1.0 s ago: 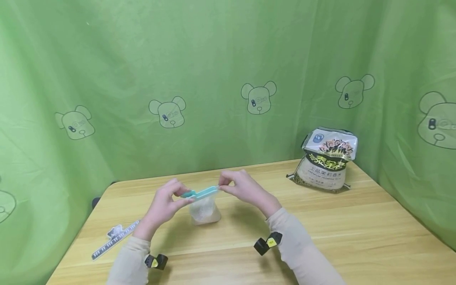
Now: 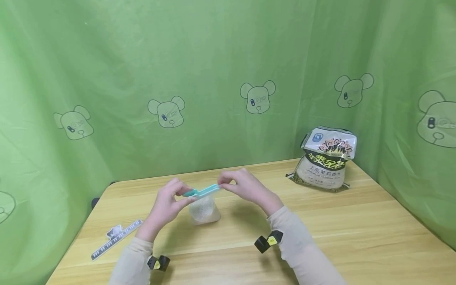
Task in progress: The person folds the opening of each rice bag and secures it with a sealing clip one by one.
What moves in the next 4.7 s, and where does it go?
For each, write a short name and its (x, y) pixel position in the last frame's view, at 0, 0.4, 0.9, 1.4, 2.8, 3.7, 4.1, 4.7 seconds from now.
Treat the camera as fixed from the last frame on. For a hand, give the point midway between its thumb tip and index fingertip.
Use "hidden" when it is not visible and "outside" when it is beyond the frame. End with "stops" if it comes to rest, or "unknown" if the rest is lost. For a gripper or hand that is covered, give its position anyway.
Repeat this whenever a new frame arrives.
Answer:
left hand: (206, 195) (206, 195) (206, 195) (206, 195) (213, 193) (213, 190) (213, 187) (212, 181)
right hand: (230, 185) (235, 176) (232, 191) (224, 201) (223, 201) (223, 202) (223, 200) (234, 194)

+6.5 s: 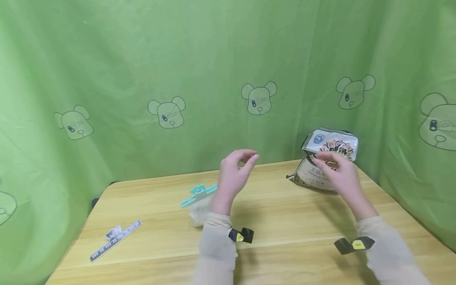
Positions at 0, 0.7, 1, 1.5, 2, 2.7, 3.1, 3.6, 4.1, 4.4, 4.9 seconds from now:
large printed rice bag: (326, 161) (326, 161) (326, 161) (326, 161) (322, 163) (316, 166) (310, 168) (304, 172) (296, 173) (292, 174) (289, 176)
left hand: (268, 155) (288, 154) (295, 159) (298, 162) (302, 165) (302, 168) (302, 168) (297, 168) (291, 169) (288, 170) (284, 172)
right hand: (325, 157) (356, 151) (360, 157) (353, 158) unknown

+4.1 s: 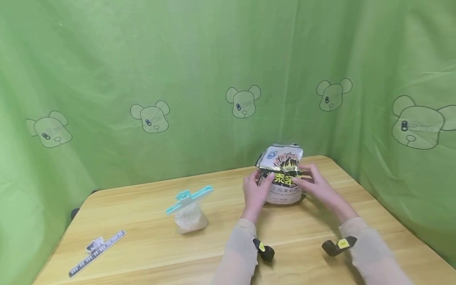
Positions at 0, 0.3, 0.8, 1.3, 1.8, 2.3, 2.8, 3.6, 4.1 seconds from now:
large printed rice bag: (280, 175) (276, 176) (273, 177) (270, 179) (264, 183) (260, 186) (257, 190) (255, 193) (254, 192)
left hand: (276, 171) (273, 172) (270, 174) (266, 176) (260, 180) (256, 183) (253, 187) (250, 191) (248, 187)
right hand: (307, 172) (302, 173) (298, 174) (295, 176) (288, 180) (285, 185) (282, 189) (279, 193) (282, 189)

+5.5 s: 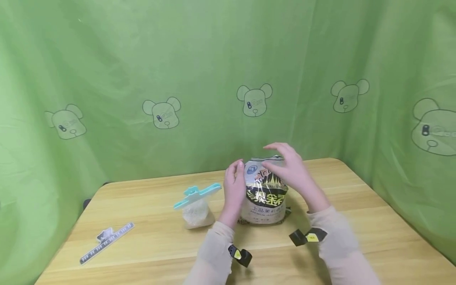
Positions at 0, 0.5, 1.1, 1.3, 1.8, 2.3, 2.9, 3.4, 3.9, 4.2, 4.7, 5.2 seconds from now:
left hand: (253, 160) (255, 162) (253, 163) (253, 163) (254, 163) (254, 163) (255, 164) (257, 166) (259, 167) (259, 167) (261, 169) (267, 169)
right hand: (275, 155) (268, 162) (270, 161) (270, 161) (272, 160) (277, 157) (274, 154) (274, 155) (275, 158) (276, 160) stops

